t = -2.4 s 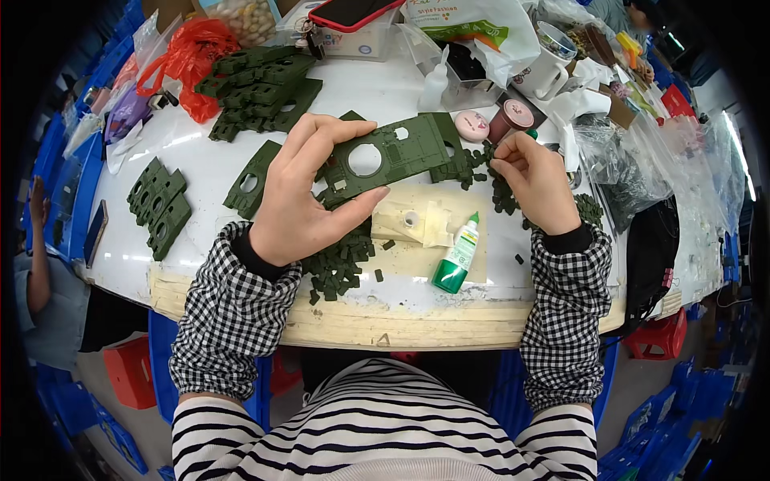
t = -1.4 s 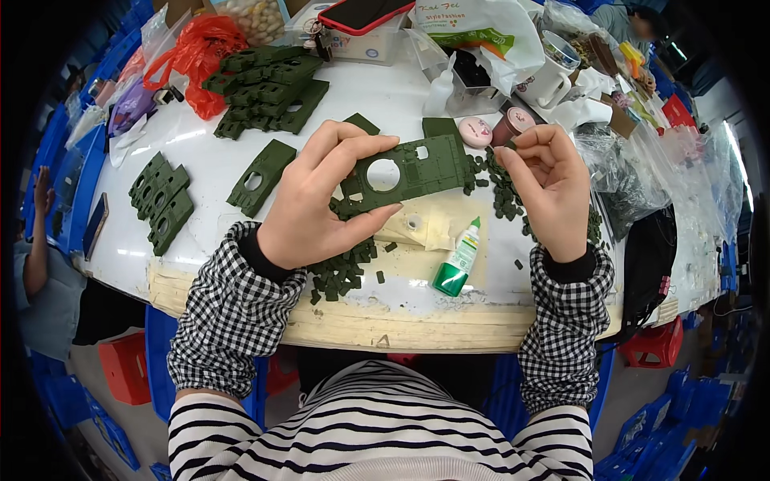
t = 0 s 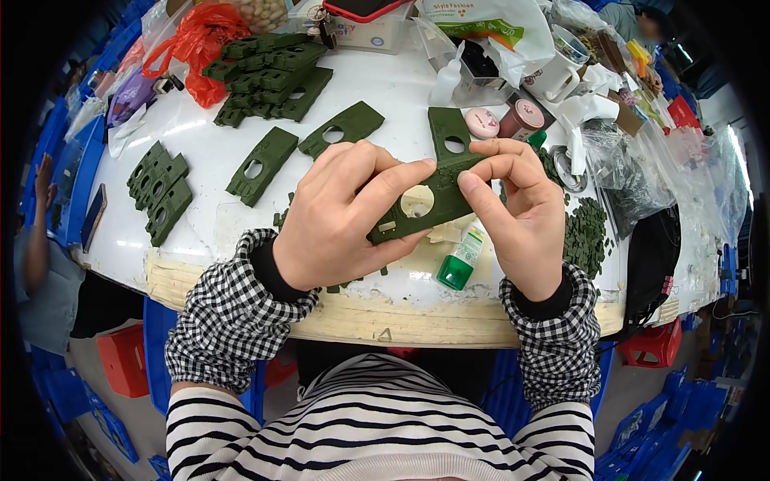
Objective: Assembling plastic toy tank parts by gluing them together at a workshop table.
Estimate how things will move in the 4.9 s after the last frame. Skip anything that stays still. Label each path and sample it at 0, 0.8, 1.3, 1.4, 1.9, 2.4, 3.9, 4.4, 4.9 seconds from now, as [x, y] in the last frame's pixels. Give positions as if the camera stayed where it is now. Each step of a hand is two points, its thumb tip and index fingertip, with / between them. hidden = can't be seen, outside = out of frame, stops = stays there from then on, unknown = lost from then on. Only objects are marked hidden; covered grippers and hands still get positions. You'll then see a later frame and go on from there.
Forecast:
green toy tank hull: [431, 198] [432, 201] [433, 201] [434, 201] [402, 141] [400, 141] [431, 212] [446, 229] [446, 228]
small green rectangular plastic piece: [384, 271] [384, 271] hidden hidden hidden hidden [482, 174] [456, 195] [442, 211]
left hand: [406, 227]/[433, 165] [409, 227]/[437, 171] [411, 225]/[437, 171] [410, 225]/[436, 171] [386, 169]/[388, 110] [390, 168]/[390, 108] [416, 201]/[434, 133] [443, 237]/[452, 153] [443, 243]/[455, 160]
right hand: [461, 184]/[466, 180] [464, 184]/[475, 185] [463, 184]/[479, 184] [465, 183]/[482, 185] [410, 281]/[395, 268] [395, 288]/[388, 272] [492, 192]/[493, 161] [451, 208]/[458, 194] [448, 219]/[451, 207]

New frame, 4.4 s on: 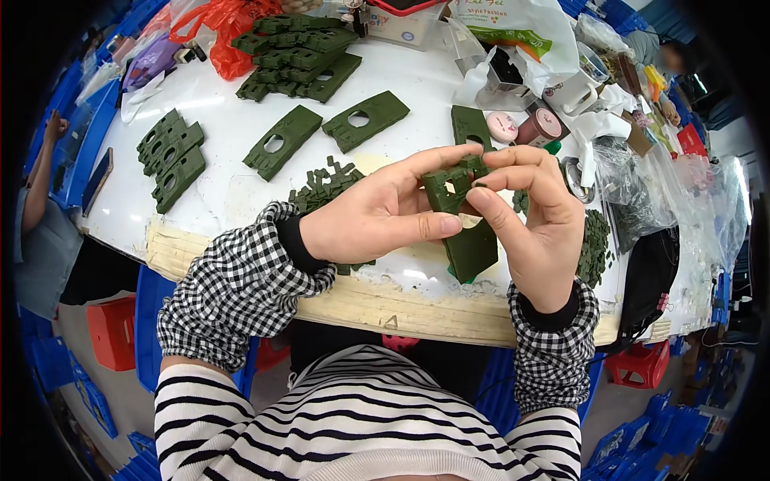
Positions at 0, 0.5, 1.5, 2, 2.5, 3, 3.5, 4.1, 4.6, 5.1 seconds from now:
green toy tank hull: [463, 219] [463, 218] [461, 212] [458, 215] [456, 213] [453, 212] [453, 213] [425, 207] [378, 126] [397, 131]
small green rectangular plastic piece: [479, 185] [464, 199] [487, 177] [463, 196] hidden hidden hidden hidden hidden hidden
tiny green plastic piece: [529, 259] [529, 259] [529, 259] [529, 259] [529, 259] [529, 259] [529, 259] [529, 259] [522, 257] [538, 230]
left hand: [462, 226]/[474, 148] [460, 231]/[475, 155] [462, 224]/[476, 148] [464, 228]/[481, 154] [460, 233]/[479, 154] [456, 233]/[473, 155] [459, 236]/[478, 156] [413, 150]/[456, 146] [343, 84]/[406, 104] [399, 154]/[404, 107]
right hand: [470, 199]/[479, 186] [465, 210]/[470, 198] [493, 188]/[500, 176] [464, 201]/[472, 194] [459, 205]/[466, 196] [457, 202]/[466, 195] [456, 204]/[471, 200] [604, 179]/[604, 175] [528, 261]/[532, 258] [548, 230]/[549, 220]

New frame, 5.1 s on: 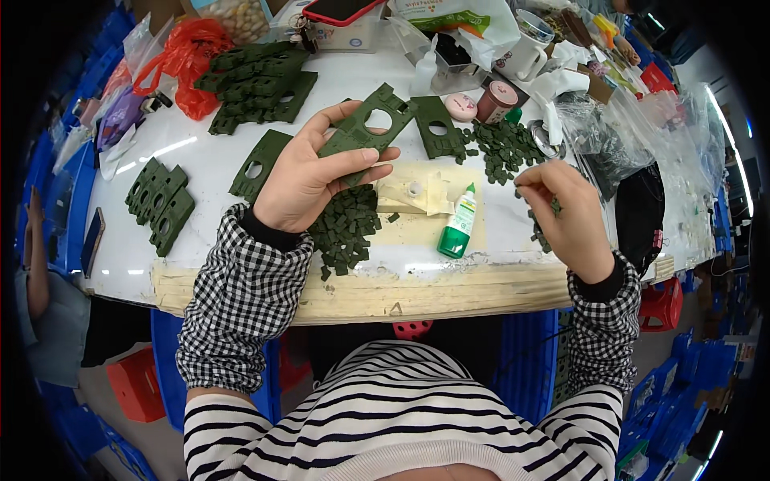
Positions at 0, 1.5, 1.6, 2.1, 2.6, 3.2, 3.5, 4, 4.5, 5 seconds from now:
green toy tank hull: [367, 132] [402, 180] [402, 181] [401, 180] [400, 182] [399, 175] [396, 160] [393, 151] [396, 158] [408, 163]
tiny green plastic piece: [519, 192] [451, 199] [451, 201] [448, 201] [444, 202] hidden hidden hidden hidden hidden
left hand: [373, 152]/[369, 109] [387, 213]/[395, 153] [386, 214]/[396, 153] [387, 213]/[397, 152] [385, 214]/[397, 153] [385, 210]/[394, 148] [385, 195]/[389, 130] [379, 189]/[382, 118] [381, 199]/[386, 126] [390, 209]/[400, 132]
right hand: [530, 192]/[528, 181] [461, 205]/[464, 197] [462, 208]/[463, 199] [456, 204]/[461, 197] [454, 204]/[463, 194] [456, 202]/[461, 186] [453, 201]/[443, 169] [452, 200]/[454, 129] [450, 200]/[446, 174] [455, 197]/[475, 104]

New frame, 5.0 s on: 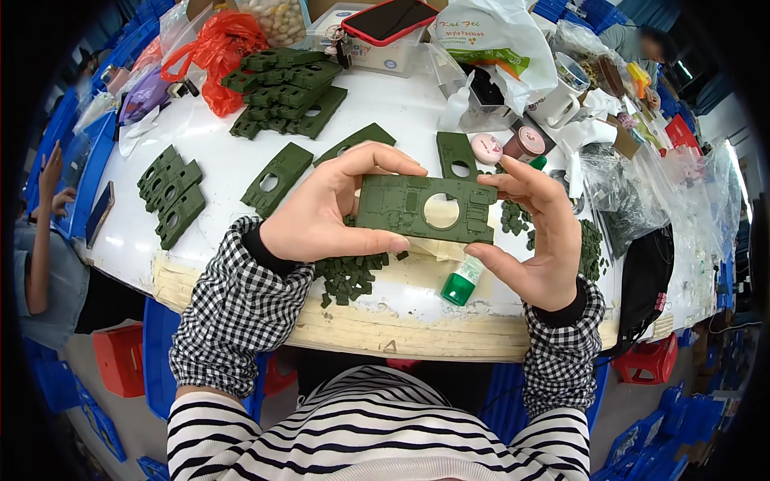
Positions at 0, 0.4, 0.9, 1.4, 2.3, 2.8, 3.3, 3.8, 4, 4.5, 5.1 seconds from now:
green toy tank hull: [425, 209] [305, 142] [185, 205] [236, 181] [261, 184] stops
green toy tank hull: [179, 216] [179, 216] [179, 216] [179, 216] [179, 216] [194, 205] [448, 176] [426, 175] [434, 189] [442, 200] [445, 204]
small green plastic hatch piece: hidden hidden hidden hidden hidden hidden [521, 195] [543, 175] [531, 170] [507, 191] [506, 193]
left hand: [401, 251]/[422, 173] [297, 175]/[289, 122] [174, 221]/[176, 183] [218, 166]/[245, 155] [205, 185]/[207, 164] [188, 228]/[179, 219] [418, 204]/[439, 134] [403, 207]/[401, 143] [410, 219]/[417, 160] [418, 232]/[427, 171] [422, 238]/[435, 177]
right hand: [466, 246]/[502, 157] [470, 218]/[508, 139] [474, 217]/[483, 178] [468, 217]/[475, 185] [478, 213]/[484, 179] [550, 164]/[556, 161] [524, 199]/[529, 195] [541, 183]/[541, 173] [539, 176]/[533, 164] [513, 201]/[509, 188] [511, 203]/[502, 182]

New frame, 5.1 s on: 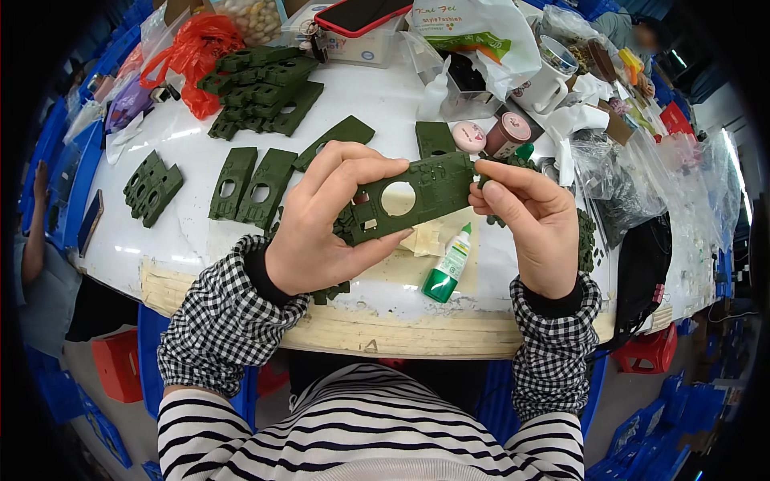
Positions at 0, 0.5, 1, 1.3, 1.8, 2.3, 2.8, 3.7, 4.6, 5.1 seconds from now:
green toy tank hull: [411, 195] [418, 204] [428, 214] [429, 215] [428, 215] [430, 214] [429, 216] [376, 132] [379, 133] [410, 166]
small green plastic hatch piece: [481, 180] [474, 191] [465, 205] [463, 204] hidden hidden hidden hidden hidden hidden
small green rectangular plastic piece: hidden hidden hidden hidden hidden hidden hidden hidden [354, 283] [468, 211]
left hand: [393, 231]/[401, 166] [396, 233]/[410, 175] [400, 241]/[424, 187] [402, 243]/[426, 187] [402, 244]/[427, 190] [405, 243]/[428, 191] [402, 245]/[423, 188] [386, 173]/[348, 104] [383, 172]/[348, 108] [396, 212]/[383, 122]
right hand: [487, 191]/[477, 169] [480, 202]/[477, 187] [467, 214]/[469, 208] [467, 212]/[468, 207] [461, 211]/[466, 206] [462, 208]/[471, 206] [466, 208]/[479, 206] [371, 299]/[351, 285] [370, 301]/[362, 288] [476, 224]/[473, 203]

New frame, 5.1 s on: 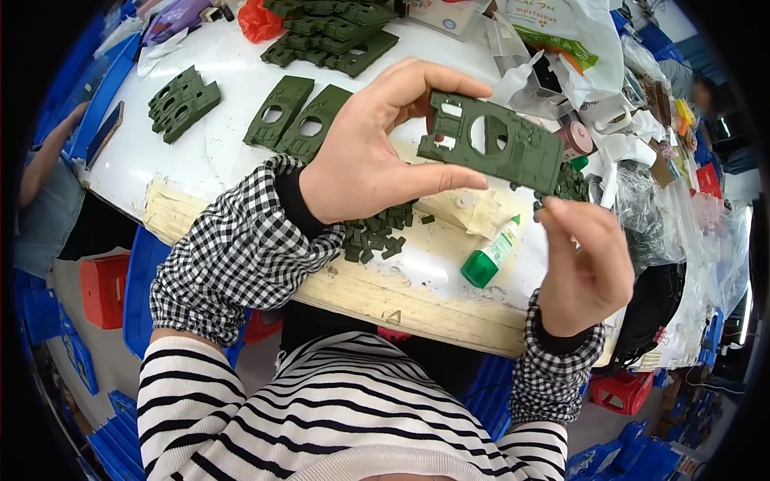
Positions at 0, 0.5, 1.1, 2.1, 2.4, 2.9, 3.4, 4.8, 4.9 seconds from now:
green toy tank hull: [496, 139] [497, 232] [490, 238] [488, 239] [487, 240] [493, 256] [414, 296] [445, 152] [445, 151]
small green rectangular plastic piece: [540, 202] [530, 211] [488, 221] hidden hidden hidden hidden hidden hidden
left hand: [464, 182]/[481, 87] [472, 258]/[509, 160] [469, 265]/[508, 184] [469, 269]/[509, 188] [471, 270]/[508, 187] [471, 274]/[521, 185] [469, 251]/[506, 216] [469, 203]/[480, 133] [468, 202]/[480, 133]
right hand: [541, 217]/[551, 196] [530, 220]/[527, 215] [486, 232]/[492, 227] [482, 234]/[491, 229] [480, 236]/[493, 229] [496, 228]/[510, 224] [465, 310]/[481, 203] [561, 251]/[568, 253] [565, 250]/[572, 249]

